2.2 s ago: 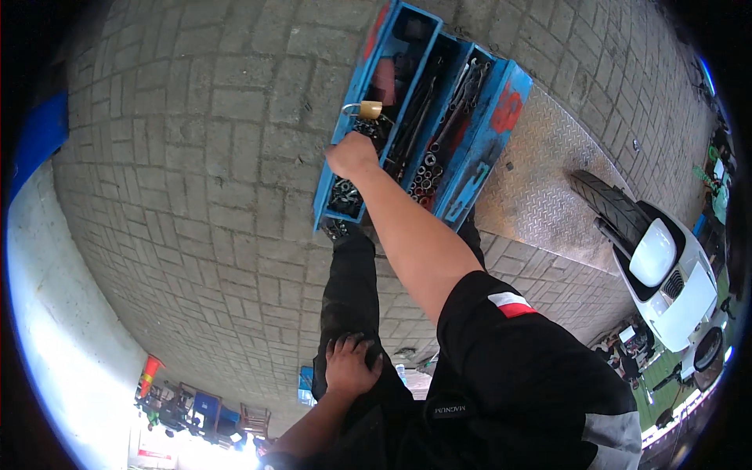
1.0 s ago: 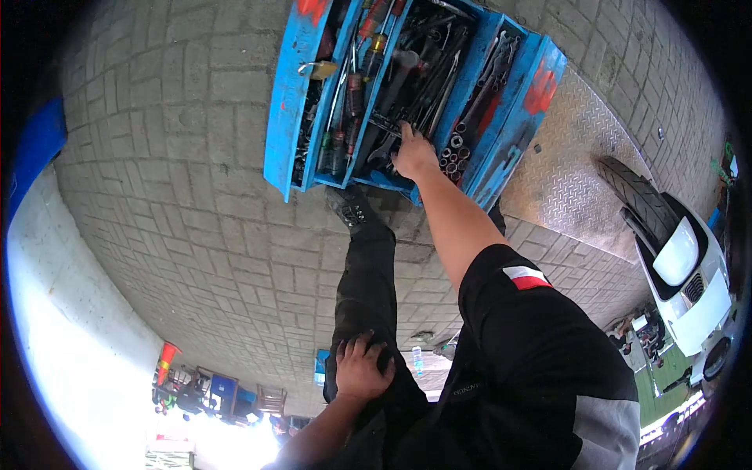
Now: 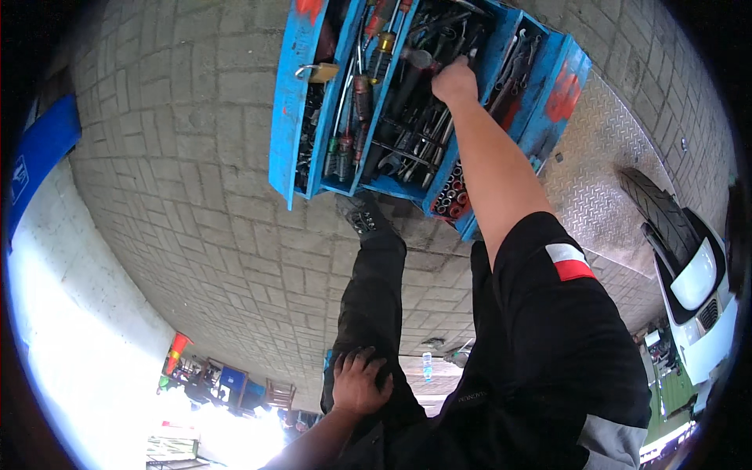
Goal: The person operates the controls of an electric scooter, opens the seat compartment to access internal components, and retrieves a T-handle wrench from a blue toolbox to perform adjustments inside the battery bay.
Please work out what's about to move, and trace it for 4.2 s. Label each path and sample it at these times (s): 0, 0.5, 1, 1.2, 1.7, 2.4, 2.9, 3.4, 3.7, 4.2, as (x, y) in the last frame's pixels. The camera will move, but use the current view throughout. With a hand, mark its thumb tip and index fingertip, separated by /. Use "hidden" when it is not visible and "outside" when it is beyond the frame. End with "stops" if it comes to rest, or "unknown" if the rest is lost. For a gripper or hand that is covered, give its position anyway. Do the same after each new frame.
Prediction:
black T-handle wrench: (431, 117) (421, 68) (401, 241) (386, 296) (318, 402) (330, 383) (338, 382) (259, 345) hidden (584, 387)
green-handled screwdriver: (333, 146) (333, 146) (333, 146) (333, 146) (333, 146) hidden hidden (434, 402) (507, 463) (541, 420)
left hand: (388, 377)/(381, 361) (397, 375)/(388, 359) (409, 372)/(399, 350) (414, 370)/(400, 342) (410, 381)/(390, 345) (399, 390)/(358, 341) (408, 383)/(362, 337) (306, 313)/(291, 288) (64, 309)/(49, 206) (569, 387)/(579, 371)
right hand: (437, 72)/(466, 63) (402, 86)/(403, 85) (403, 239)/(406, 231) (377, 292)/(388, 282) (316, 424)/(326, 405) (354, 172)/(354, 126) (353, 203)/(349, 147) (432, 395)/(413, 359) (505, 464)/(493, 459) (530, 422)/(541, 408)

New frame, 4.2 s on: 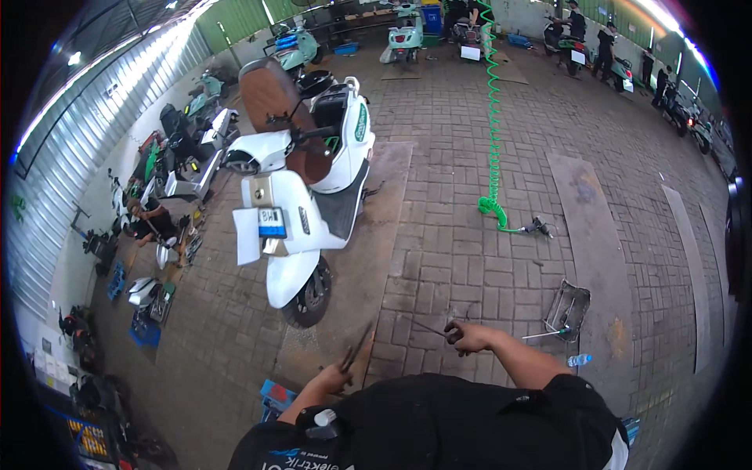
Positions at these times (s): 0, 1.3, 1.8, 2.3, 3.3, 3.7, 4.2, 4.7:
black T-handle wrench: (354, 351) (414, 144) (390, 102) (325, 94) (353, 98) (343, 96) (342, 91) (335, 70)
green-handled screwdriver: (444, 334) (405, 132) (379, 93) (321, 88) (370, 158) (370, 201) hidden hidden
left hand: (347, 377)/(346, 366) (413, 151)/(402, 156) (388, 105)/(378, 109) (333, 94)/(333, 97) (360, 156)/(365, 167) (356, 200)/(361, 206) (361, 215)/(356, 222) (353, 182)/(348, 189)
right hand: (450, 348)/(443, 332) (409, 122)/(405, 127) (390, 81)/(383, 85) (369, 103)/(352, 99) (345, 81)/(349, 84) (345, 74)/(350, 78) (346, 72)/(348, 72) (337, 62)/(338, 60)

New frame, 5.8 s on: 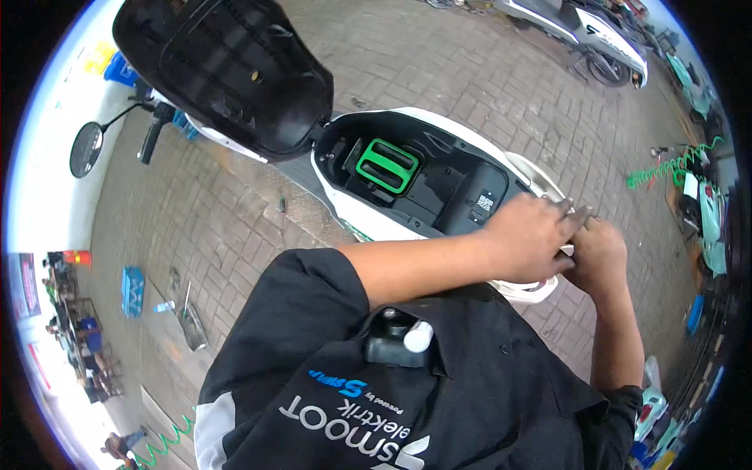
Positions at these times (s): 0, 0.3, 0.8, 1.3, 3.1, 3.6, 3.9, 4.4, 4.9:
black T-handle wrench: (572, 220) (569, 231) (563, 227) (559, 221) (555, 184) (545, 210) (544, 204) (535, 205) (541, 217)
left hand: (564, 267)/(585, 210) (562, 249)/(580, 199) (552, 228)/(566, 206) (536, 231)/(555, 212) (566, 188)/(556, 203) (541, 223)/(549, 223) (543, 208)/(548, 206) (548, 242)/(547, 196) (514, 262)/(560, 232)
right hand: (558, 255)/(566, 234) (563, 256)/(569, 231) (591, 208)/(595, 216) (608, 201)/(598, 215) (477, 221)/(488, 210) (521, 281)/(534, 272) (564, 248)/(574, 235) (562, 135)/(543, 138) (546, 134)/(529, 141)

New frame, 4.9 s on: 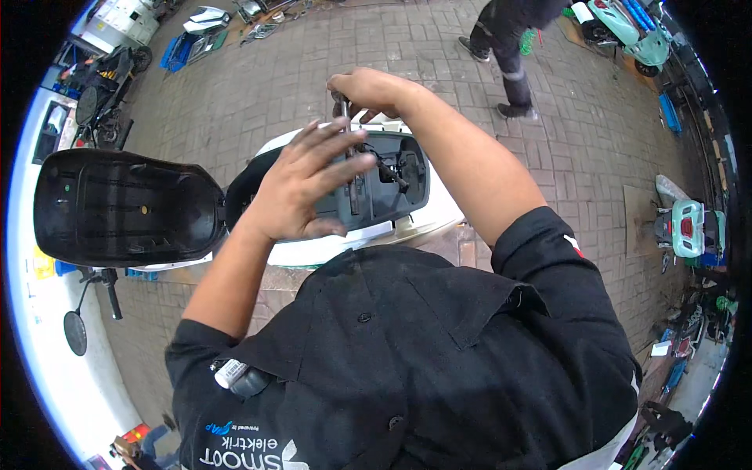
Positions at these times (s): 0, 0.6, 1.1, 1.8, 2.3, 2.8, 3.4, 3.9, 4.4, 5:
black T-handle wrench: (367, 154) (377, 156) (359, 147) (357, 151) (369, 175) (362, 180) (381, 157) (369, 156) (367, 142) (375, 154)
left hand: (352, 214)/(366, 157) (386, 158)/(368, 128) (374, 79)/(365, 77) (318, 151)/(315, 108) (436, 142)/(452, 107) (344, 179)/(346, 132) (405, 200)/(380, 121) (408, 217)/(405, 127) (352, 158)/(344, 100) (383, 203)/(359, 204)
right hand: (327, 86)/(331, 100) (362, 98)/(349, 120) (375, 87)/(368, 77) (338, 78)/(325, 74) (320, 148)/(310, 143) (366, 127)/(354, 128) (338, 50)/(336, 61) (377, 99)/(359, 95) (376, 166)/(373, 126) (350, 82)/(349, 75)

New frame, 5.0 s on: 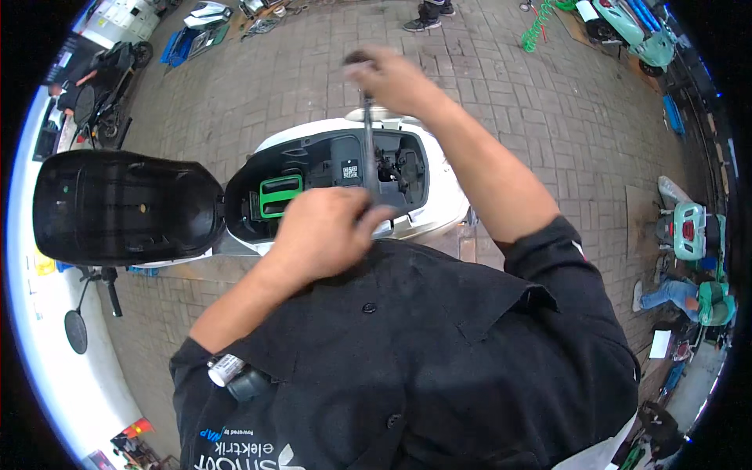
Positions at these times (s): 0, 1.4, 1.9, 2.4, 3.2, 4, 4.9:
black T-handle wrench: (371, 155) (380, 153) (387, 145) (366, 155) (388, 149) (385, 140) (333, 190)
left hand: (378, 205)/(354, 206) (414, 191)/(426, 130) (379, 157)/(385, 133) (354, 107)/(358, 97) (392, 177)/(392, 144) (392, 160)/(387, 129) (373, 192)/(376, 170)
right hand: (346, 82)/(346, 74) (286, 119)/(295, 109) (383, 128)/(378, 121) (376, 175)/(373, 148) (392, 176)/(392, 168) (389, 172)/(391, 167) (370, 198)/(368, 190)

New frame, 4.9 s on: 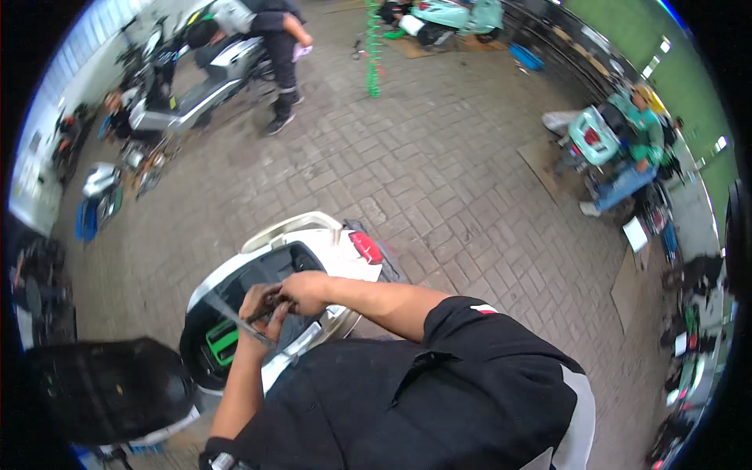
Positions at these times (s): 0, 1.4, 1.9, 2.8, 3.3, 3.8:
black T-handle wrench: (256, 320) (342, 232) (307, 247) (274, 258) (262, 283) (269, 242)
left hand: (284, 308)/(277, 290) (255, 373)/(250, 363) (251, 372)/(246, 363) (201, 315)/(190, 291) (265, 311)/(253, 260) (258, 244)/(247, 219)
right hand: (290, 312)/(285, 306) (304, 254)/(313, 255) (287, 254)/(295, 253) (281, 271)/(283, 267) (278, 280)/(284, 272) (276, 263)/(286, 253)

